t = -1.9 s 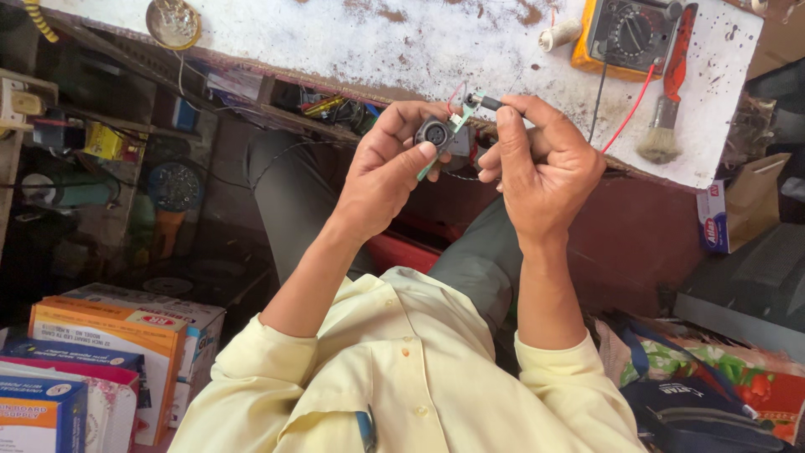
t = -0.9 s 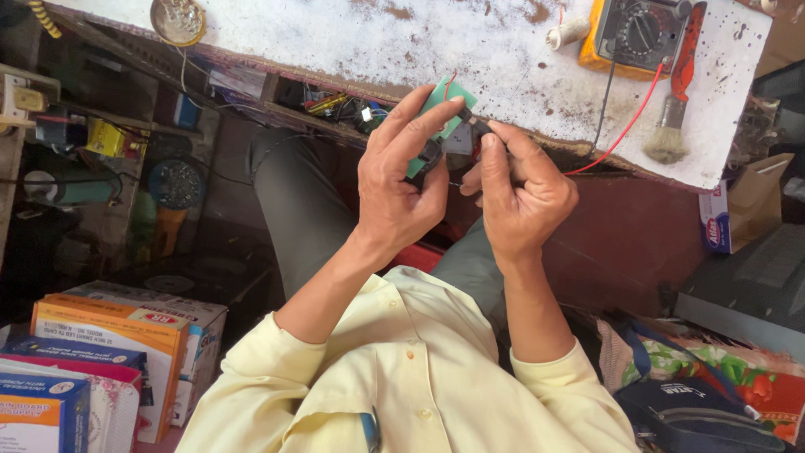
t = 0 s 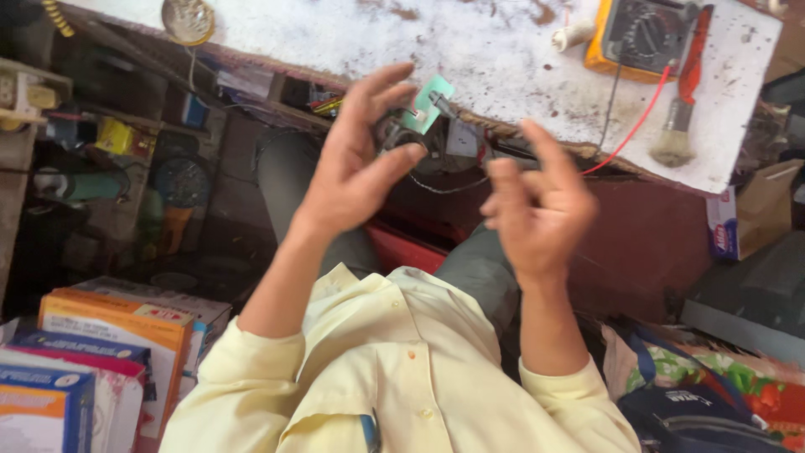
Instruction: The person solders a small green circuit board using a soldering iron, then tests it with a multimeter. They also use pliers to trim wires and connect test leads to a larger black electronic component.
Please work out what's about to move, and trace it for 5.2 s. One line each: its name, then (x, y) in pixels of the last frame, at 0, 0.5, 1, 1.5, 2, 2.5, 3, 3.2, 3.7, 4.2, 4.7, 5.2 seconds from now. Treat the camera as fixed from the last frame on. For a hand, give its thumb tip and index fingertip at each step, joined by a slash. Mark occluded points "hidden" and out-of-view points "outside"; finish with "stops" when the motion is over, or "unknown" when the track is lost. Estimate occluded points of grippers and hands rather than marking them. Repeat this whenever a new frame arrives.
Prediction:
small green circuit board: (426, 106) (432, 75) (478, 32) (475, 12) (475, 12) (475, 12) (475, 12) (475, 12) (475, 12) (475, 12) (475, 12) (472, 2)
black cable with barrel plug: (445, 108) (440, 14) (441, 11) outside stops
red multimeter probe with lead: (639, 122) (639, 122) (639, 122) (566, 167) (535, 187) (503, 258) (489, 236) (533, 254) (669, 255) (766, 225) (619, 16) outside
black multimeter probe with lead: (610, 108) (610, 108) (610, 108) (610, 108) (610, 108) (427, 205) (386, 159) (406, 155) (336, 84) outside outside outside
left hand: (415, 149)/(408, 80) (397, 48)/(443, 48) (356, 75)/(352, 56) (348, 64)/(327, 16) (456, 224)/(460, 182) (409, 221)/(416, 215) (382, 142)/(380, 128) (378, 131)/(399, 138) (280, 75)/(297, 46) outside outside outside
right hand: (505, 160)/(524, 124) (476, 43)/(468, 29) outside (584, 68)/(583, 64) (497, 180)/(492, 177) (555, 239)/(531, 239) (526, 223)/(510, 211) (544, 225)/(530, 194) (671, 260)/(682, 254) outside (604, 40)/(608, 32) (463, 53)/(483, 24)

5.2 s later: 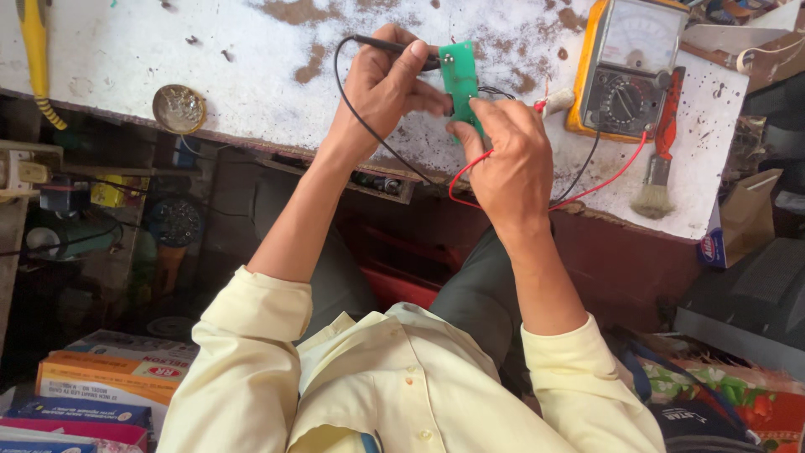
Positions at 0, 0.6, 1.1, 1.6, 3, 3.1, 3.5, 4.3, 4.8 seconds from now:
small green circuit board: (462, 86) (455, 81) (459, 81) (456, 77) (452, 74) (454, 76) (454, 76) (452, 78) (455, 71)
red multimeter probe with lead: (526, 115) (599, 111) (519, 85) (503, 75) (506, 109) (500, 109) (492, 101) (498, 107) (519, 110)
left hand: (417, 45)/(422, 56) (410, 51)/(421, 51) (412, 50)/(421, 50) (413, 49)/(420, 49) (409, 45)/(417, 44) (411, 45)/(417, 44) (414, 46)/(420, 46) (413, 48)/(421, 47) (414, 40)/(418, 39)
right hand: (455, 127)/(474, 101) (654, 158)/(681, 89) (512, 84)/(507, 61) (481, 73)/(477, 57) (487, 101)/(488, 87) (481, 100)/(483, 85) (471, 92)/(474, 77) stops

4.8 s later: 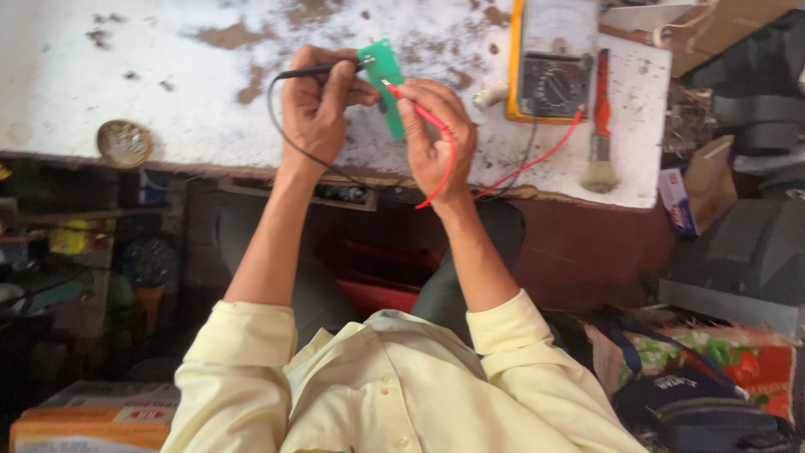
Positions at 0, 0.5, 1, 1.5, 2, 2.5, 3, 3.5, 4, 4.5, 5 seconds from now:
small green circuit board: (386, 86) (373, 74) (384, 67) (384, 67) (384, 67) (387, 47) (322, 21) (344, 24) outside outside outside
black cable with barrel plug: hidden hidden (350, 59) (350, 59) (350, 59) (351, 41) hidden hidden hidden hidden hidden
red multimeter probe with lead: (420, 108) (561, 195) (541, 226) (564, 195) (590, 162) (619, 125) stops
black multimeter probe with lead: (314, 70) (293, 67) (426, 282) (459, 244) (504, 193) (565, 124) stops
left hand: (346, 63)/(351, 62) (321, 58)/(323, 59) (413, 294)/(408, 284) (230, 247)/(225, 241) (144, 215)/(137, 209) (360, 66)/(349, 36) (361, 77)/(359, 82) (330, 105)/(345, 83) outside outside outside
right hand: (405, 101)/(404, 89) (536, 191)/(536, 181) (556, 239)/(555, 221) (404, 106)/(413, 67) (435, 100)/(447, 59) (413, 68)/(405, 45) (338, 65)/outside (354, 31)/(341, 12) outside outside outside

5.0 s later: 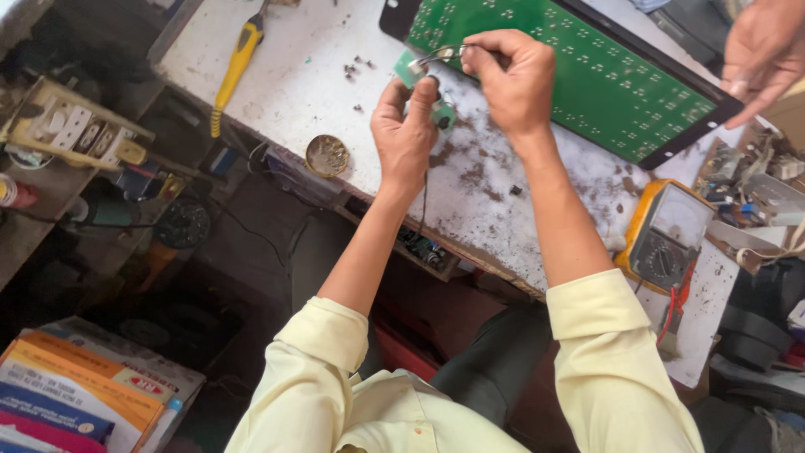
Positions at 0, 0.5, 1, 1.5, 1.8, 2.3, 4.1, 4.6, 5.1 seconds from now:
small green circuit board: (424, 91) (409, 96) (410, 96) (411, 99) (410, 99) (410, 100) (408, 95) (412, 97) (427, 96)
left hand: (423, 82)/(429, 81) (404, 84)/(413, 93) (404, 87)/(410, 91) (405, 89)/(409, 92) (404, 89)/(410, 93) (404, 90)/(410, 94) (404, 85)/(409, 91) (407, 84)/(413, 89) (411, 88)/(429, 93)
right hand: (469, 49)/(468, 40) (446, 79)/(449, 71) (442, 81)/(447, 72) (443, 81)/(448, 75) (444, 81)/(448, 76) (444, 80)/(446, 73) (443, 70)/(457, 46) unknown

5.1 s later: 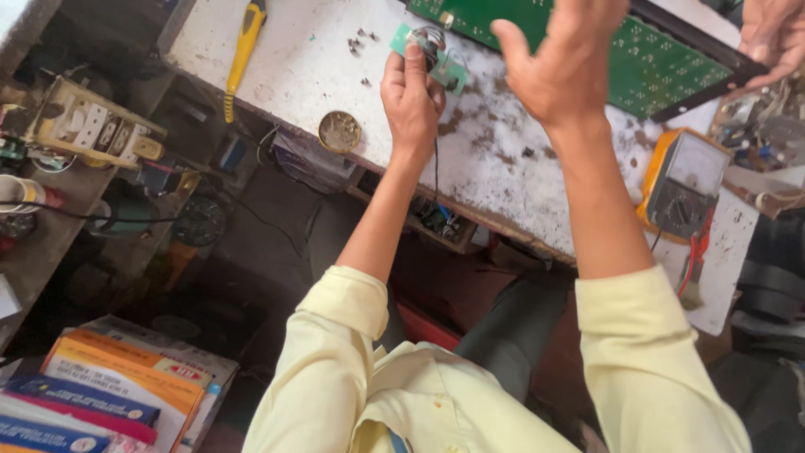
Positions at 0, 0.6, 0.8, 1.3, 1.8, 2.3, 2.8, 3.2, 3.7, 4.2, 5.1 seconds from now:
small green circuit board: (429, 58) (466, 82) (468, 87) (461, 83) (451, 103) (442, 104) (442, 104) (447, 101) (446, 99) (442, 93) (439, 97)
black cable with barrel plug: hidden hidden hidden hidden (453, 143) (464, 158) (466, 158) (463, 152) (459, 154) (454, 152) (464, 142)
left hand: (412, 50)/(430, 55) (477, 95)/(460, 61) (461, 107)/(457, 80) (449, 158)/(449, 141) (456, 146)/(458, 128) (476, 152)/(480, 141) (480, 151)/(478, 143) (476, 144)/(476, 139) (473, 146)/(474, 143) (474, 142)/(472, 134) (469, 144)/(465, 137)

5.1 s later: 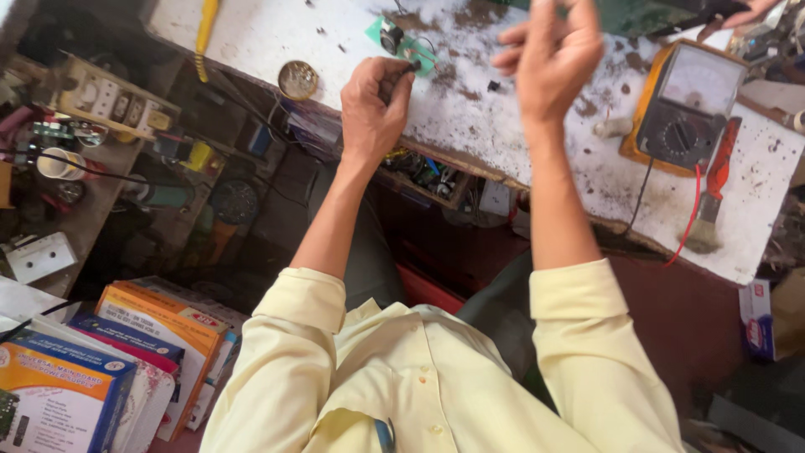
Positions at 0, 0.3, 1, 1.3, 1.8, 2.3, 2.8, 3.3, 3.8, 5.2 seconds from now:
right hand: (539, 9)/(531, 5) (545, 45)/(542, 51) (502, 98)/(486, 78) (475, 107)/(467, 98) (369, 32)/(361, 24) outside (474, 72)/(466, 64) (466, 63)/(460, 41) (451, 64)/(453, 54) (445, 48)/(445, 46)

